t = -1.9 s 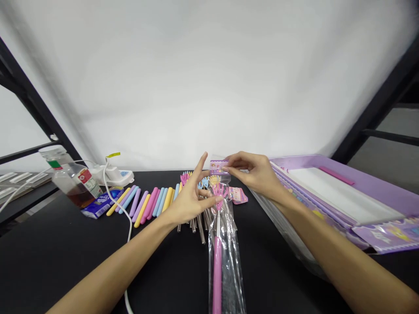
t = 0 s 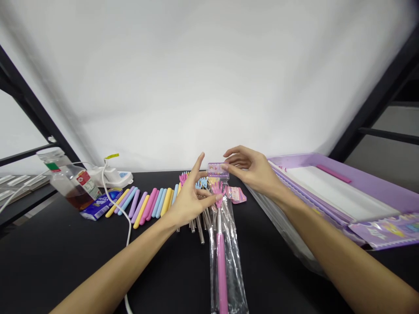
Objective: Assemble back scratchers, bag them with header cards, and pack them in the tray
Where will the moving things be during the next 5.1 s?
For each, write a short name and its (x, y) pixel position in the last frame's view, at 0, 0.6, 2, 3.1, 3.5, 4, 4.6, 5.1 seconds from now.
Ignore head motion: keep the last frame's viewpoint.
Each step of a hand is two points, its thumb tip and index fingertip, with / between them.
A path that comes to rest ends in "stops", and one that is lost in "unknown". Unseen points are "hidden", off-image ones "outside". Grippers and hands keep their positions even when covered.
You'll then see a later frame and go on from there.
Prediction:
pink back scratcher in clear bag: (222, 237) (289, 173) (321, 193) stops
pink back scratcher in clear bag: hidden hidden hidden (318, 166) (257, 190) (226, 201) (225, 213) (228, 224)
pink header card: (218, 169) (244, 135) hidden hidden (285, 165) stops
left hand: (224, 199)/(201, 154) (248, 147)/(226, 131) (285, 186)/(287, 182) (272, 163)/(272, 157) (248, 164)/(246, 164) (226, 172)/(201, 145) (210, 160)/(208, 155) (215, 172)/(203, 145)
right hand: (221, 166)/(225, 158) (269, 173)/(270, 168) (300, 177)/(296, 173) (306, 153)/(299, 142) (243, 176)/(236, 179) (222, 186)/(231, 177) (223, 213)/(230, 194) (226, 198)/(231, 194)

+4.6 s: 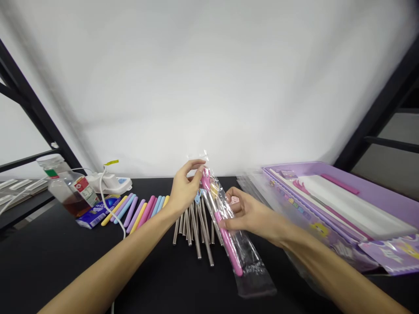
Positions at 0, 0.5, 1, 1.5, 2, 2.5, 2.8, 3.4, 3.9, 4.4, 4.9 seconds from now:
pink back scratcher in clear bag: (223, 225) (226, 238) (216, 249) (216, 249) (214, 249) (212, 252) (213, 250) (214, 251) (218, 247) (291, 187) (332, 203)
pink header card: hidden hidden (234, 202) (232, 180) (217, 172) (216, 172) (214, 174) (213, 181) (210, 176) (241, 139) (290, 168)
left hand: (208, 168)/(207, 163) (213, 181)/(202, 153) (215, 198)/(208, 166) (216, 200)/(209, 166) (220, 207)/(204, 158) (220, 204)/(203, 157) (218, 200)/(199, 155) (219, 202)/(197, 156) (219, 197)/(194, 154) (246, 153)/(228, 135) (293, 208)/(311, 198)
right hand: (221, 226)/(229, 205) (224, 209)/(230, 205) (235, 213)/(230, 196) (234, 180)/(230, 179) (222, 169)/(213, 169) (214, 167)/(215, 167) (217, 171)/(217, 170) (211, 175)/(215, 174) (221, 166)/(227, 179) (273, 179)/(273, 171) (312, 199)/(310, 192)

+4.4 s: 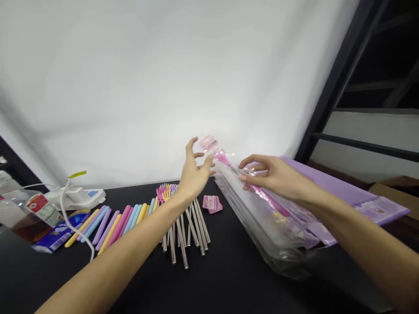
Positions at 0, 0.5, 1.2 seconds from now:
pink back scratcher in clear bag: (252, 183) (292, 193) (290, 197)
pink header card: (208, 142) (258, 165) (260, 167)
left hand: (213, 155)/(198, 139) (259, 201)/(274, 191) (256, 202)/(270, 189)
right hand: (237, 177)/(239, 170) (277, 191)/(276, 185) (271, 191)/(264, 183)

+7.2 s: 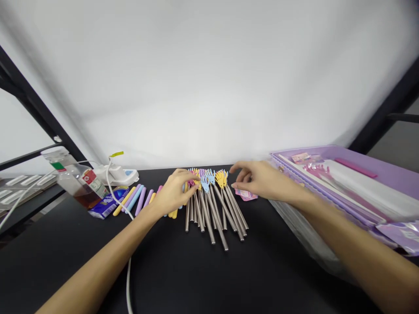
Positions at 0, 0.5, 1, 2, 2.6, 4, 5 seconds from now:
metal scratcher rod with blue claw: hidden hidden (223, 201) (230, 192) (243, 194) (289, 185) (261, 180)
left hand: (198, 184)/(202, 181) (214, 192)/(214, 185) (183, 179)/(183, 183) (184, 181)/(181, 180) (179, 157)/(181, 158) (262, 246)/(246, 206) (254, 213)/(241, 204)
right hand: (236, 185)/(231, 176) (242, 193)/(239, 193) (223, 194)/(219, 192) (223, 181)/(223, 175) (236, 183)/(229, 177) (266, 185)/(268, 175) (242, 187)/(244, 179)

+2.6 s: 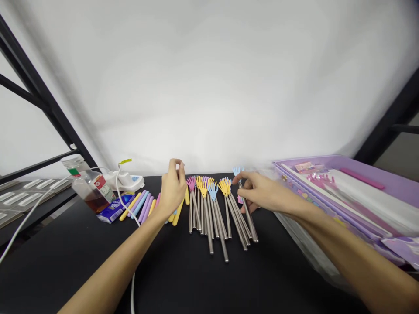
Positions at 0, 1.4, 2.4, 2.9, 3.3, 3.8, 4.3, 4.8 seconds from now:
metal scratcher rod with blue claw: (245, 203) (292, 195) (263, 189) (260, 191) (262, 193) (265, 192) (268, 191) (271, 189)
left hand: (184, 166)/(185, 166) (265, 257)/(249, 215) (256, 223)/(244, 213) (248, 224)/(236, 219) (249, 224)/(236, 218) (249, 224)/(236, 218) (243, 212)/(235, 209) (231, 189)/(232, 193)
right hand: (238, 192)/(232, 186) (269, 195)/(271, 185) (244, 196)/(247, 188) (248, 201)/(250, 199) (261, 209)/(245, 190) (250, 206)/(256, 201) (241, 194)/(248, 190) (254, 202)/(261, 194)

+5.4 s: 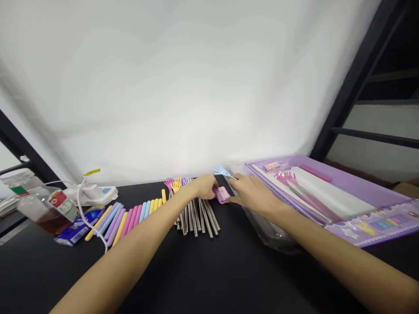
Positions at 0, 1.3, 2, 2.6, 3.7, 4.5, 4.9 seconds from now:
metal scratcher rod with blue claw: (239, 185) (217, 200) (227, 167) (226, 168) (227, 177) (227, 178) (227, 181)
light blue handle grip: hidden (181, 182) (183, 201) (183, 198) (183, 202) (186, 204) (187, 203)
left hand: (211, 195)/(220, 194) (182, 168)/(176, 155) (198, 196)/(204, 192) (193, 193)/(198, 189) (194, 199)/(199, 194) (196, 201)/(200, 199) (200, 198)/(202, 209)
right hand: (228, 198)/(232, 188) (195, 195)/(195, 194) (231, 154)/(233, 159) (228, 159)/(232, 164) (231, 156)/(230, 174) (224, 164)/(224, 179) (218, 171)/(216, 187)

